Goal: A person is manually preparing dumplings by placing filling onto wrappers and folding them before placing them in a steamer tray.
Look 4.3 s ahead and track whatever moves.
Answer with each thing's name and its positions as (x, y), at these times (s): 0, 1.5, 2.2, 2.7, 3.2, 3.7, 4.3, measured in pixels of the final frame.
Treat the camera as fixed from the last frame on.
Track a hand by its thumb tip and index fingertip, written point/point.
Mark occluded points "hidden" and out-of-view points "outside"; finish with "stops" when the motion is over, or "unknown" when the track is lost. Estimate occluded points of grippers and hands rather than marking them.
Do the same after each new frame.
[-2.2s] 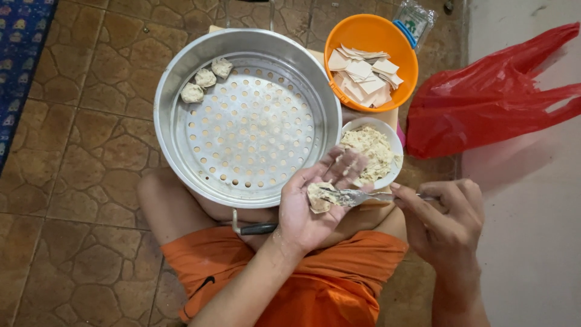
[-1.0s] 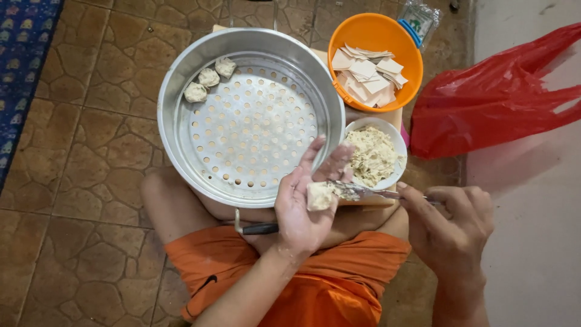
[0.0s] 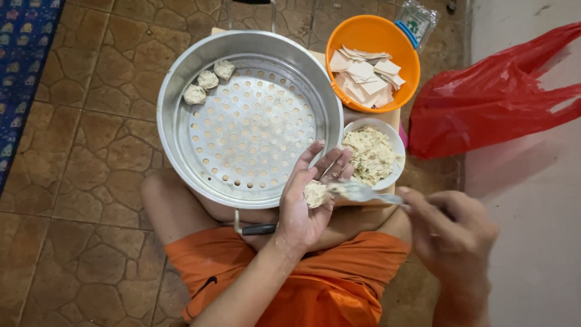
left hand: (317, 168)/(321, 147) (325, 171)/(333, 148) (317, 165)/(329, 147) (323, 164)/(341, 148) (317, 170)/(324, 140) (335, 169)/(350, 150) (326, 168)/(337, 147)
right hand: (408, 198)/(402, 190) (415, 195)/(405, 194) (408, 196)/(397, 192) (414, 193)/(397, 192) (409, 201)/(401, 192) (407, 195)/(395, 194) (419, 197)/(418, 192)

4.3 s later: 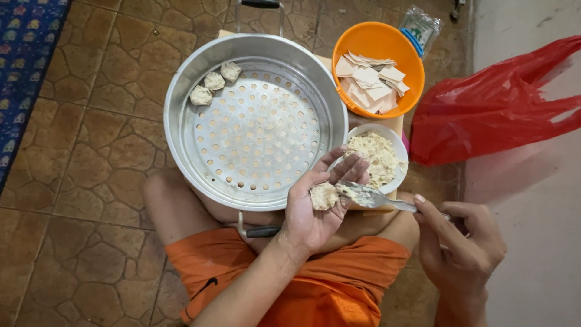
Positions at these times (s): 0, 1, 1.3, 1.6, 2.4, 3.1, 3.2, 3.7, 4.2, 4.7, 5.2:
metal fork: (392, 203) (398, 199) (376, 200) (376, 198) (414, 189) (405, 180) (407, 181) (415, 173) (385, 192) (369, 199) (378, 199)
left hand: (331, 172)/(342, 152) (328, 165)/(346, 152) (330, 171)/(348, 154) (328, 168)/(348, 153) (311, 160)/(331, 147) (316, 163)/(335, 152) (317, 164)/(335, 152) (318, 161)/(336, 150) (324, 158)/(348, 151) (321, 159)/(346, 154) (328, 167)/(347, 161)
right hand: (422, 204)/(422, 198) (426, 203)/(426, 197) (408, 201)/(399, 201) (405, 202)/(397, 199) (428, 183)/(436, 200) (415, 176)/(421, 180) (420, 178)/(423, 182) (436, 173)/(437, 181) (412, 190)/(411, 197) (397, 201)/(394, 204) (398, 199)/(394, 188)

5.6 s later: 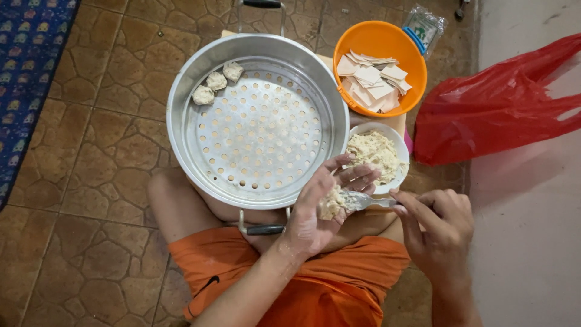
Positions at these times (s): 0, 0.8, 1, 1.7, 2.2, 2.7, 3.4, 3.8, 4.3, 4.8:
metal fork: (378, 202) (407, 206) (387, 207) (382, 206) (390, 203) (374, 206) (379, 214) (374, 208) (376, 202) (379, 206)
dumpling with filling: (331, 203) (321, 197) (326, 202) (326, 202) (328, 196) (332, 200) (326, 199) (325, 200) (327, 205) (321, 199)
left hand: (332, 175)/(351, 161) (330, 189)/(338, 160) (332, 190)/(343, 165) (319, 186)/(341, 166) (321, 174)/(339, 169) (327, 178)/(346, 166) (330, 178)/(340, 155) (327, 170)/(337, 153) (341, 178)/(356, 156) (328, 174)/(337, 147)
right hand: (398, 202)/(395, 192) (432, 208)/(428, 195) (410, 209)/(406, 195) (408, 209)/(406, 196) (415, 205)/(408, 192) (398, 209)/(395, 203) (404, 220)/(402, 203) (399, 216)/(399, 201) (397, 202)/(400, 192) (403, 214)/(400, 198)

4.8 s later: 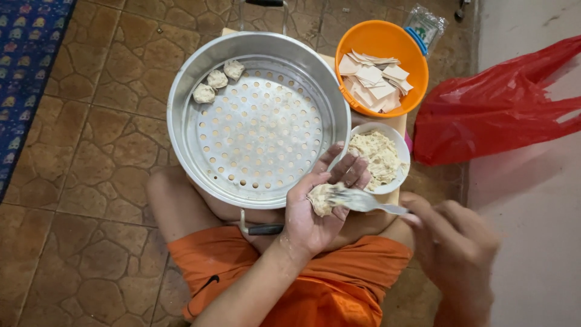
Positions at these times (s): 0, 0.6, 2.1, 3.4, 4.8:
metal fork: (382, 206) (383, 206) (372, 201) (370, 207) (386, 203)
left hand: (330, 174)/(339, 147) (326, 174)/(333, 148) (327, 179)/(336, 146) (324, 162)/(339, 145) (327, 179)/(349, 144)
right hand: (406, 214)/(403, 198) (408, 214)/(406, 196) (393, 206)/(402, 196) (393, 212)/(402, 199) (413, 213)/(425, 203)

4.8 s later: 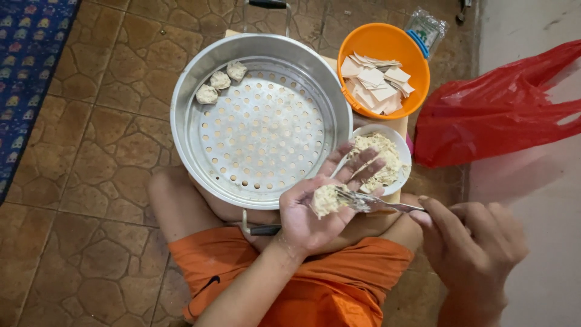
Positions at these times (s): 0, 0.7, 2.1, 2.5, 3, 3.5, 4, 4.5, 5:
metal fork: (389, 204) (384, 201) (387, 188) (403, 190) (380, 201) (368, 212) (385, 209) (398, 208) (380, 205)
dumpling with filling: (328, 200) (321, 190) (333, 196) (325, 195) (321, 192) (317, 189) (322, 192) (315, 191) (321, 194)
left hand: (329, 180)/(352, 145) (325, 164)/(334, 144) (323, 158)/(367, 157) (329, 168)/(345, 151) (323, 163)/(335, 145) (318, 160)/(330, 144) (300, 157)/(337, 143) (318, 164)/(328, 141) (318, 162)/(332, 143)
right hand: (415, 214)/(427, 204) (406, 210)/(415, 202) (410, 189)/(419, 180) (431, 195)/(435, 186) (401, 208)/(409, 197) (393, 217)/(399, 209) (410, 209)/(420, 201) (426, 211)/(430, 204) (402, 207)/(411, 202)

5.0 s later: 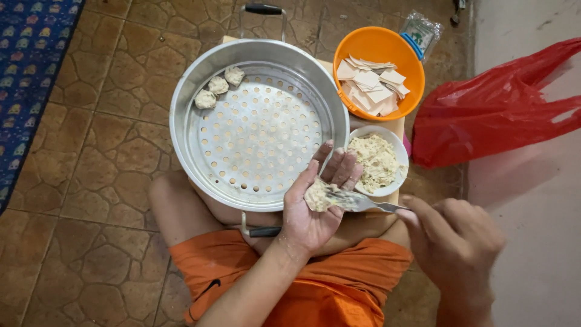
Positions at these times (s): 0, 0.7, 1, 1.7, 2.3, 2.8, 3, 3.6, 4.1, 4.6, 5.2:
metal fork: (378, 205) (371, 204) (373, 202) (370, 205) (389, 196) (380, 202) (374, 205) (377, 204) (393, 202) (371, 200) (416, 177)
left hand: (315, 164)/(329, 145) (313, 162)/(331, 145) (333, 167)/(353, 152) (313, 178)/(324, 142) (332, 173)/(347, 150) (323, 172)/(329, 149) (323, 171)/(329, 148) (298, 160)/(328, 139) (322, 177)/(329, 142) (318, 169)/(325, 145) (293, 153)/(329, 139)
right hand: (399, 207)/(407, 202) (399, 207)/(399, 200) (399, 204)/(408, 199) (395, 208)/(403, 209) (415, 197)/(421, 197) (407, 207)/(403, 194) (401, 209)/(400, 197) (402, 204)/(411, 202) (418, 203)/(424, 206) (395, 203)/(403, 203) (438, 185)/(443, 193)

